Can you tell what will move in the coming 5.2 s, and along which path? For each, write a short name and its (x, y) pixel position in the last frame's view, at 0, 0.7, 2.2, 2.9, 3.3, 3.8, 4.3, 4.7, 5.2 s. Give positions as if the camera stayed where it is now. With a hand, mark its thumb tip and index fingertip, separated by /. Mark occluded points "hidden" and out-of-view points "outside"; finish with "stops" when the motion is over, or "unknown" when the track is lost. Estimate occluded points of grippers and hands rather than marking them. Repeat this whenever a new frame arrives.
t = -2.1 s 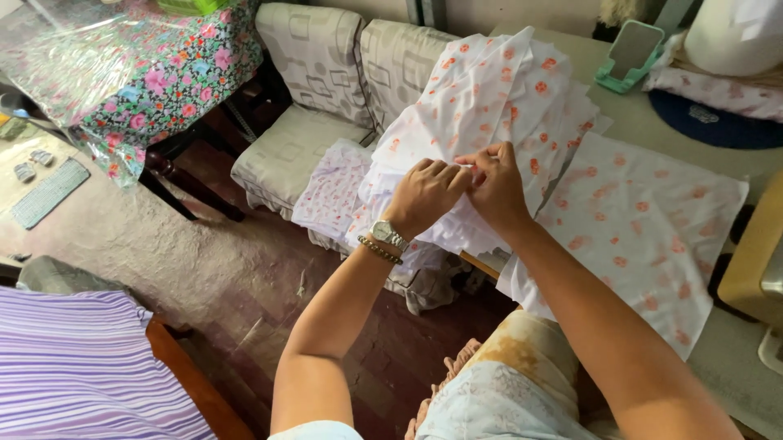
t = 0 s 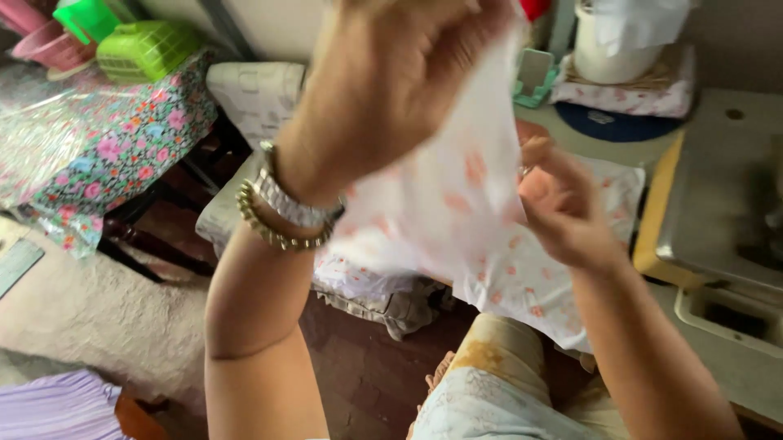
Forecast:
white fabric piece with orange print: (447, 177) (683, 275) (722, 312) outside (734, 385) (680, 306) (662, 302) stops
left hand: (533, 34)/(537, 36) outside outside (719, 272)/(738, 279) (634, 242)/(642, 234) outside outside outside outside/(782, 241)
right hand: (510, 197)/(504, 178) (708, 333)/(758, 366) (716, 339)/(736, 344) outside outside (725, 358)/(771, 351) (723, 307)/(736, 313) (726, 304)/(740, 310) (739, 315)/(760, 314)

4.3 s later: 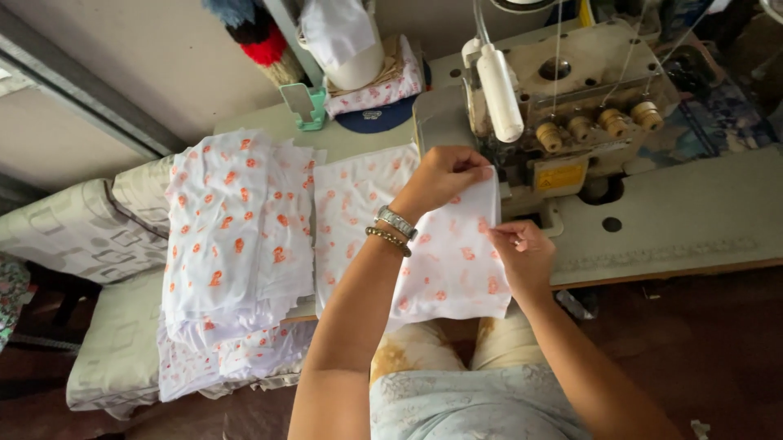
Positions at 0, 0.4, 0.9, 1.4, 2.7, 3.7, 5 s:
white fabric piece with orange print: (450, 251) (451, 249) (453, 249) (463, 258) (433, 246) (432, 251) (441, 247)
left hand: (486, 174)/(487, 171) (487, 170)/(487, 169) (487, 169)/(488, 166) (486, 176)/(476, 171) (513, 202)/(512, 172) (513, 200)/(507, 169) (423, 290)/(423, 289)
right hand: (492, 230)/(503, 229) (491, 227)/(503, 225) (500, 230)/(511, 223) (497, 242)/(511, 233) (509, 241)/(520, 233) (488, 311)/(484, 303) (438, 315)/(437, 290)

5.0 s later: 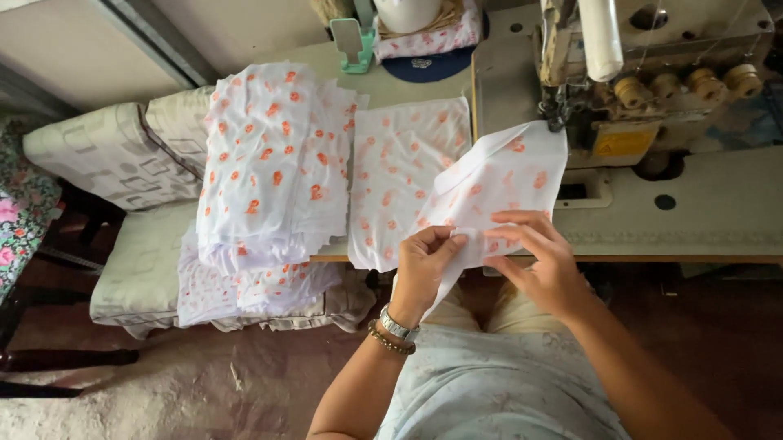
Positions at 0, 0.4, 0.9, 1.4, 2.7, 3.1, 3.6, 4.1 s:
white fabric piece with orange print: (492, 193) (485, 189) (480, 183) (482, 187) (500, 219) stops
left hand: (465, 235)/(464, 235) (453, 241)/(457, 242) (441, 229)/(442, 229) (457, 247)/(450, 237) (544, 334)/(533, 339) (546, 341)/(539, 343) (536, 346)/(531, 344) (535, 344)/(528, 345)
right hand: (481, 259)/(485, 232) (457, 238)/(462, 234) (444, 232)/(446, 233) (451, 237)/(455, 235) (554, 181)/(551, 192) (548, 180)/(542, 187) (550, 250)/(549, 248) (550, 260)/(555, 262)

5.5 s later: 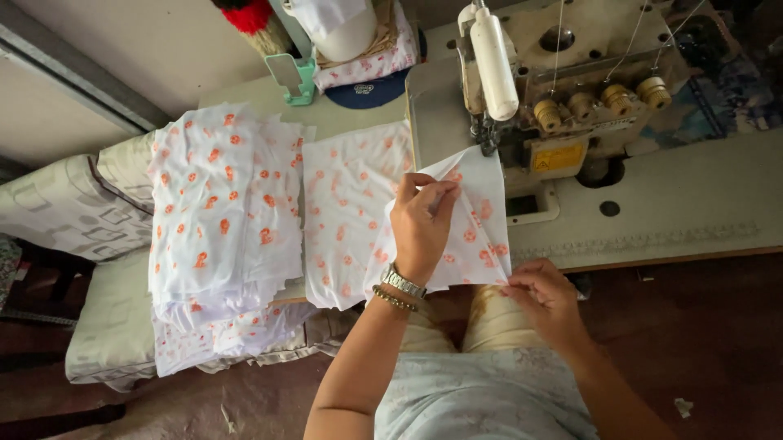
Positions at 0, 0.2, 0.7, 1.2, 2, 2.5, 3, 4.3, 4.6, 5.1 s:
white fabric piece with orange print: (455, 230) (458, 227) (459, 227) (459, 227) (457, 213) (458, 192) (458, 177) (442, 146) (441, 145) (434, 143)
left hand: (456, 190)/(453, 186) (451, 188)/(449, 182) (449, 186)/(448, 180) (449, 183)/(450, 178) (449, 171)/(447, 165) (449, 155)/(442, 157) (441, 164)/(441, 146) (431, 134)/(421, 115) (428, 127)/(417, 111) (418, 119)/(393, 103)
right hand: (506, 287)/(507, 281) (506, 285)/(505, 280) (504, 288)/(506, 281) (505, 294)/(507, 289) (505, 273)/(507, 270) (499, 252)/(503, 248) (499, 227)/(502, 223) (500, 169)/(494, 160) (498, 174)/(496, 156) (504, 214)/(500, 196)

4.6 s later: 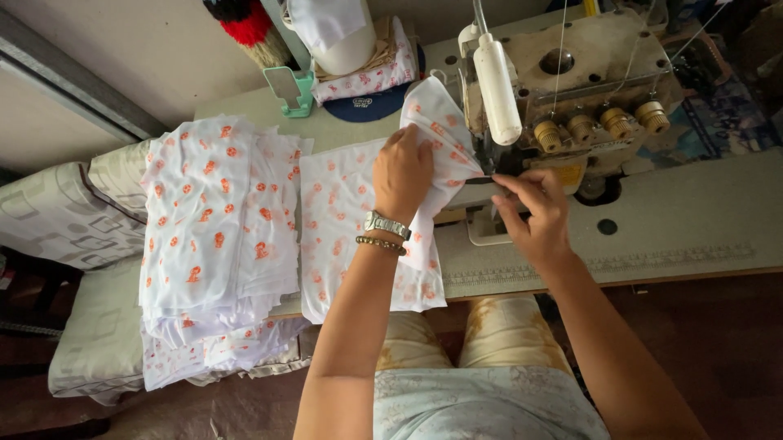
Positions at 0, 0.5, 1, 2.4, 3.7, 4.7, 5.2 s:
white fabric piece with orange print: (440, 161) (434, 160) (428, 168) (489, 244) (439, 331) (437, 262) (437, 261)
left hand: (427, 144)/(416, 128) (418, 137)/(393, 120) (406, 136)/(401, 148) (462, 263)/(463, 261) (327, 360)/(341, 324) (445, 205)/(449, 190) (451, 194)/(457, 186)
right hand: (499, 193)/(496, 176) (504, 233)/(500, 216) (500, 242)/(494, 230) (520, 186)/(516, 182) (541, 284)/(542, 277) (463, 217)/(490, 199) (561, 371)/(535, 361)

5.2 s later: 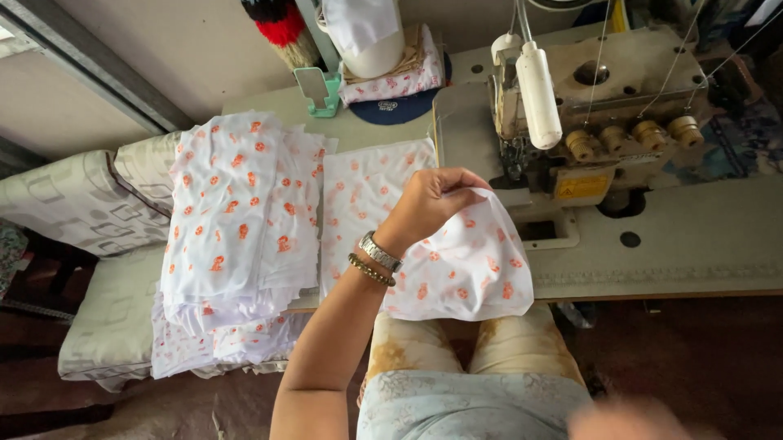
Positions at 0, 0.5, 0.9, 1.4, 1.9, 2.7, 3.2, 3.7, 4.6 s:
left hand: (479, 198)/(486, 190) (484, 201)/(483, 191) (496, 209)/(487, 202) (485, 195)/(485, 201) (489, 191)/(483, 181) (496, 209)/(488, 199) (499, 205)/(490, 191) (510, 184)/(509, 176) (511, 164)/(510, 160)
right hand: (600, 369)/(571, 359) (549, 429)/(599, 420) (504, 248)/(529, 217) (491, 206)/(504, 208) (494, 208)/(503, 203) (514, 199)/(520, 193) (514, 194)/(527, 192) (510, 238)/(534, 223) (528, 258)/(546, 249)

